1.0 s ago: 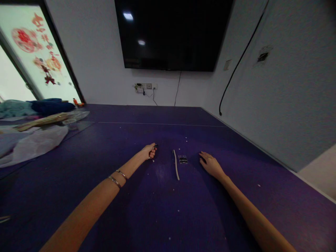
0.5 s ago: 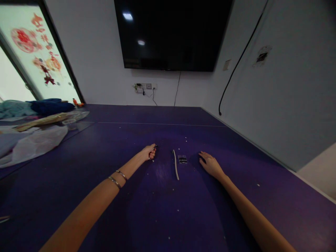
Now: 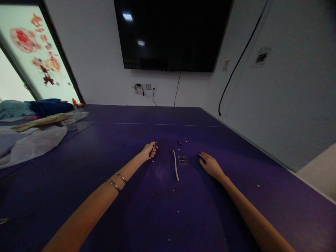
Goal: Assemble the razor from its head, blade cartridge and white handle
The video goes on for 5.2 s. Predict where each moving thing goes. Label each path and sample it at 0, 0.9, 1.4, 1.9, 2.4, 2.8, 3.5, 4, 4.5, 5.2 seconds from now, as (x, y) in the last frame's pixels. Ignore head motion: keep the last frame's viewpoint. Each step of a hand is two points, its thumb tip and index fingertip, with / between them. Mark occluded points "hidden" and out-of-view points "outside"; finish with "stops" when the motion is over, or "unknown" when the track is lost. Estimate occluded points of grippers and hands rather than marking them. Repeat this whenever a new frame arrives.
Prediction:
black and silver razor handle: (153, 150) (164, 149) (167, 152) (169, 149) (172, 151) (174, 153) (175, 153) (175, 153) (171, 152) (175, 153)
white toothbrush: (175, 165) (175, 165) (176, 161) (199, 145) (196, 152) (195, 149) (196, 149) (197, 149) (195, 150) (197, 147)
left hand: (155, 143)/(157, 147) (167, 147)/(166, 146) (170, 151)/(168, 149) (174, 152)/(172, 150) (178, 155)/(176, 153) stops
right hand: (200, 159)/(198, 154) (184, 163)/(184, 165) (179, 164)/(180, 169) (203, 146)/(197, 145) (198, 151)/(192, 149) (198, 149)/(193, 147) stops

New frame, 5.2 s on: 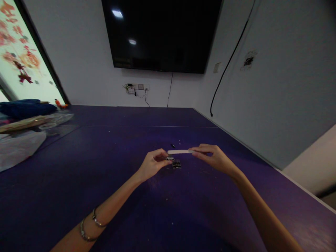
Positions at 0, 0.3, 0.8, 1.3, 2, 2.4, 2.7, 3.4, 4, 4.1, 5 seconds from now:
black and silver razor handle: (167, 159) (166, 158) (165, 157) (166, 158) (165, 155) (162, 152) (163, 152) (164, 156) (164, 156) (165, 157) (166, 159)
white toothbrush: (190, 151) (190, 153) (192, 154) (192, 152) (190, 142) (183, 153) (180, 166) (181, 168) (180, 173) (180, 170) (178, 174)
left hand: (173, 163)/(169, 161) (172, 162)/(169, 160) (171, 161)/(169, 159) (172, 162)/(169, 160) (169, 157)/(164, 157) (164, 152)/(167, 153) (164, 152)/(168, 154) (165, 158)/(168, 159) (165, 158)/(168, 159) (166, 159)/(168, 160) (167, 160)/(170, 161)
right hand: (194, 154)/(188, 151) (194, 155)/(188, 151) (194, 155)/(188, 151) (194, 154)/(188, 151) (193, 148)/(189, 147) (183, 151)/(181, 157) (180, 164)/(178, 171) (180, 170)/(179, 178) (180, 173)/(178, 182) (180, 172)/(178, 181) (178, 174)/(175, 182)

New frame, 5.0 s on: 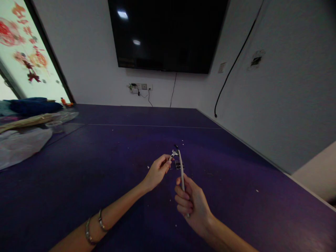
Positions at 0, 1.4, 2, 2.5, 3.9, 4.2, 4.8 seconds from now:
black and silver razor handle: (170, 159) (171, 161) (170, 166) (171, 168) (174, 165) (173, 155) (171, 161)
white toothbrush: (182, 175) hidden (193, 160) (195, 159) (198, 153) (203, 153) (197, 158)
left hand: (171, 161)/(174, 161) (175, 164)/(172, 164) (174, 163)/(175, 164) (175, 165)/(177, 166) (177, 164)/(180, 168) (175, 158)/(177, 158) (173, 162)/(174, 164)

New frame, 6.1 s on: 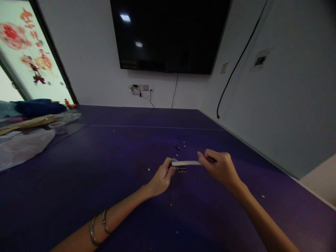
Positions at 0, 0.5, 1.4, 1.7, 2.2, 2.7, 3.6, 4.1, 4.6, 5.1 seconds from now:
black and silver razor handle: (171, 165) (171, 164) (170, 170) (169, 178) (171, 181) (171, 181) (172, 182) (171, 169) stops
white toothbrush: (196, 163) (198, 160) (196, 154) (188, 158) (188, 160) (187, 162) (192, 160) (189, 169) (181, 194) (188, 184)
left hand: (175, 166)/(175, 170) (174, 164)/(174, 168) (175, 163)/(173, 167) (173, 167)/(176, 173) (174, 171)/(179, 182) (175, 170)/(180, 181) (176, 170)/(177, 177) (178, 165)/(175, 166) stops
right hand: (199, 153)/(210, 165) (200, 152)/(211, 163) (196, 153)/(201, 161) (189, 159)/(188, 161) (190, 160)/(187, 161) (190, 162)/(187, 163) (193, 161)/(191, 162) (189, 169)/(187, 174) (182, 187)/(176, 198) (186, 184)/(181, 194)

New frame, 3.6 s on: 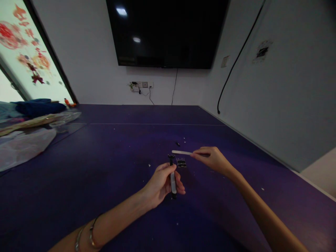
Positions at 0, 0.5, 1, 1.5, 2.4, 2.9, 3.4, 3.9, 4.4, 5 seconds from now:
black and silver razor handle: (173, 176) (171, 164) (170, 166) (172, 166) (171, 166) (162, 154) (159, 151) (159, 151) (159, 152) (160, 155)
white toothbrush: (192, 154) (188, 161) (180, 185) (187, 175) (182, 185) (193, 169) (180, 175) (174, 177) stops
left hand: (176, 165)/(178, 172) (178, 160)/(175, 161) (178, 162)/(176, 162) (178, 162)/(177, 163) (179, 163)/(176, 163) (168, 149)/(166, 149) (164, 145)/(162, 145) (165, 146)/(163, 146) (165, 147)/(163, 147) (166, 149)/(164, 150)
right hand: (193, 156)/(191, 157) (189, 164)/(187, 168) (182, 181)/(176, 191) (186, 178)/(181, 188) (184, 184)/(177, 192) (194, 166)/(190, 170) (181, 171)/(182, 176) (175, 172)/(177, 176) (184, 152)/(182, 150) (182, 147)/(175, 141)

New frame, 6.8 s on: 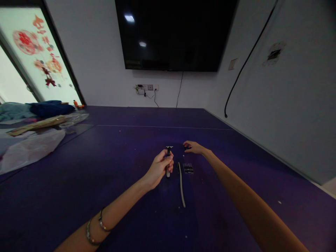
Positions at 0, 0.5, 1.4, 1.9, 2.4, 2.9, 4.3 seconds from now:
small black razor head: (187, 148) (185, 146) (186, 168) (186, 165) (185, 165) (184, 163) (181, 158)
left hand: (174, 157)/(172, 157) (174, 157)/(172, 156) (178, 159)/(177, 162) (177, 159)/(175, 161) stops
right hand: (186, 152)/(183, 146) (184, 151)/(182, 141) (184, 174)/(175, 155) (184, 171)/(176, 152) (185, 167)/(178, 150) (185, 165)/(182, 158) (183, 159)/(181, 155)

